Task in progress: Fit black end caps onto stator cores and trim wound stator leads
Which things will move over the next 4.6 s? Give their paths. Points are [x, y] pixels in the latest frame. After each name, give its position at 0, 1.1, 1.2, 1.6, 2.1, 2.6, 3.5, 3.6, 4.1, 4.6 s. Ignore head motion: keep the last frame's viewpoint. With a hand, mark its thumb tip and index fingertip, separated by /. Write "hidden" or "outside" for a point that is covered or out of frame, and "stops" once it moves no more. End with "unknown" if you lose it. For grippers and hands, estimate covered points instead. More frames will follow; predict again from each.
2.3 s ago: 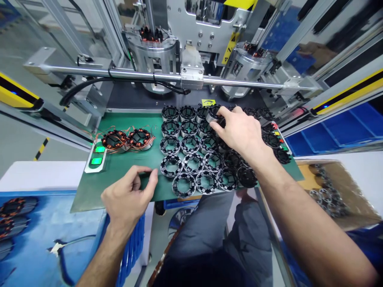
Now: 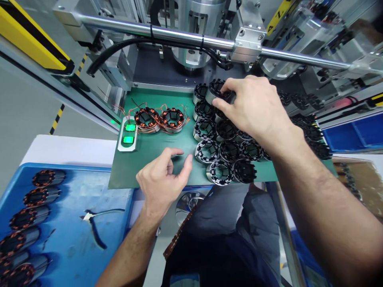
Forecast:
stator core with black end caps: [218, 93] [231, 88] [229, 88] [224, 89] [218, 90] [212, 90] stops
stator core with black end caps: hidden [250, 93] [242, 93] [232, 94] [242, 94] stops
left hand: [186, 156]/[181, 157] [247, 106]/[249, 91] [242, 107]/[244, 89] [230, 108]/[228, 100] [250, 114]/[252, 85] [252, 111]/[253, 85] [221, 106]/[209, 76] [222, 107]/[206, 74] [262, 245]/[294, 237] outside/[283, 284]
right hand: [215, 101]/[222, 95] [303, 210]/[301, 199] [302, 213]/[297, 202] [280, 226]/[271, 214] [257, 227]/[248, 217] [250, 231]/[241, 220] [272, 227]/[262, 214] [304, 217]/[293, 205] [325, 157]/[318, 143] [344, 185]/[349, 162]

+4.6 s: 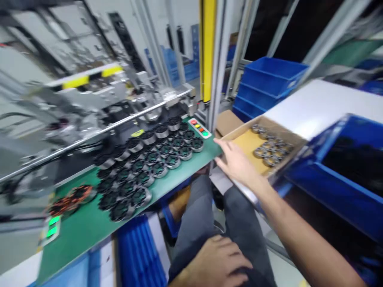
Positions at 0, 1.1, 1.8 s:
steel stator core: hidden [267, 142] [243, 206]
left hand: outside/[251, 273] [276, 153]/[268, 145] [242, 199]/[247, 193]
right hand: [219, 158]/[216, 141] outside/[368, 174] outside

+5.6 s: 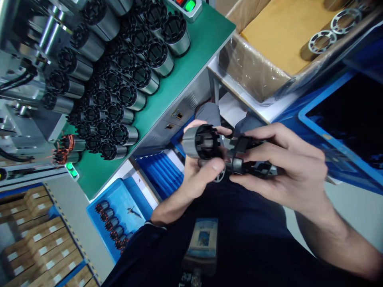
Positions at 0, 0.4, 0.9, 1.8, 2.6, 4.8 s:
steel stator core: [200, 142] [196, 155] [209, 131] hidden hidden [238, 156]
steel stator core: [217, 171] [219, 168] [220, 163] hidden hidden [233, 176]
black plastic end cap: [208, 142] [204, 156] [220, 131] hidden hidden hidden
black plastic end cap: [241, 155] [244, 164] [247, 168] [230, 157] [229, 161] hidden
left hand: [212, 160]/[215, 142] [241, 185]/[207, 138] [182, 132]/[224, 137] unknown
right hand: [227, 178]/[240, 161] [245, 177]/[248, 161] [242, 157]/[240, 141] [230, 149]/[230, 150] [231, 152]/[222, 157] [352, 159]/[357, 146]

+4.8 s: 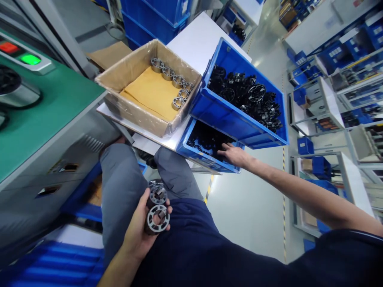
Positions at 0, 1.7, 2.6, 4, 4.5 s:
steel stator core: [157, 193] [104, 198] [113, 201] hidden [75, 196]
steel stator core: [157, 218] [122, 233] [112, 245] hidden [111, 219]
black plastic end cap: hidden [85, 208] [96, 208] hidden hidden
black plastic end cap: hidden [120, 192] [130, 194] hidden [80, 190]
black plastic end cap: hidden [149, 190] [150, 191] [151, 174] [148, 200]
left hand: [153, 194]/[164, 197] [103, 209]/[110, 179] [115, 212]/[120, 181] unknown
right hand: [219, 160]/[217, 153] [125, 214]/[117, 186] [134, 214]/[126, 181] [153, 179]/[148, 159] [134, 251]/[156, 203]

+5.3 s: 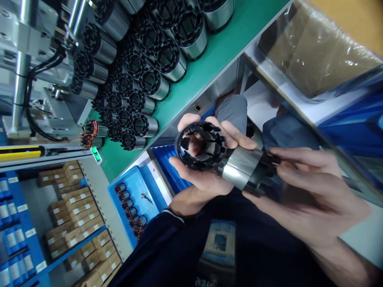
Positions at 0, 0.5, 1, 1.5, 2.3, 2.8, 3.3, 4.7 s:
steel stator core: [200, 145] [189, 138] [188, 146] [227, 136] [180, 100] [172, 92] hidden hidden
steel stator core: [242, 167] [228, 156] [230, 161] [239, 161] hidden hidden hidden hidden
black plastic end cap: [225, 160] [212, 152] [213, 157] hidden hidden hidden hidden hidden
black plastic end cap: [202, 145] [189, 137] [188, 145] [232, 133] [180, 97] [171, 89] hidden hidden
black plastic end cap: [264, 175] [246, 159] [250, 166] [253, 158] hidden hidden hidden hidden
left hand: [181, 146]/[220, 110] [169, 143]/[185, 107] [209, 117]/[231, 110] [208, 137]/[240, 134] [196, 110]/[177, 83] [184, 101]/[169, 74] outside unknown
right hand: [243, 193]/[285, 171] [240, 177]/[263, 151] [238, 186]/[256, 166] [245, 170]/[245, 156] [250, 187]/[238, 171] [242, 189]/[230, 178] unknown

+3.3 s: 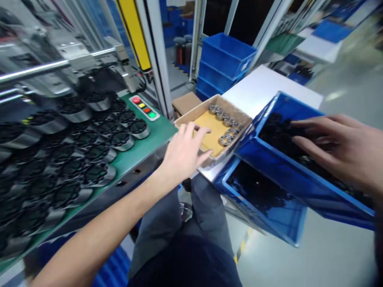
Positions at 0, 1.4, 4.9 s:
steel stator core: [224, 140] [192, 176] [145, 187]
steel stator core: [230, 135] [188, 201] [148, 220]
black plastic end cap: hidden [301, 135] [154, 185]
black plastic end cap: hidden [296, 156] [161, 217]
left hand: [206, 151]/[206, 134] [182, 170]/[199, 163] [125, 184]/[160, 180]
right hand: [289, 137]/[287, 124] [291, 138]/[282, 143] [163, 237]/[160, 213]

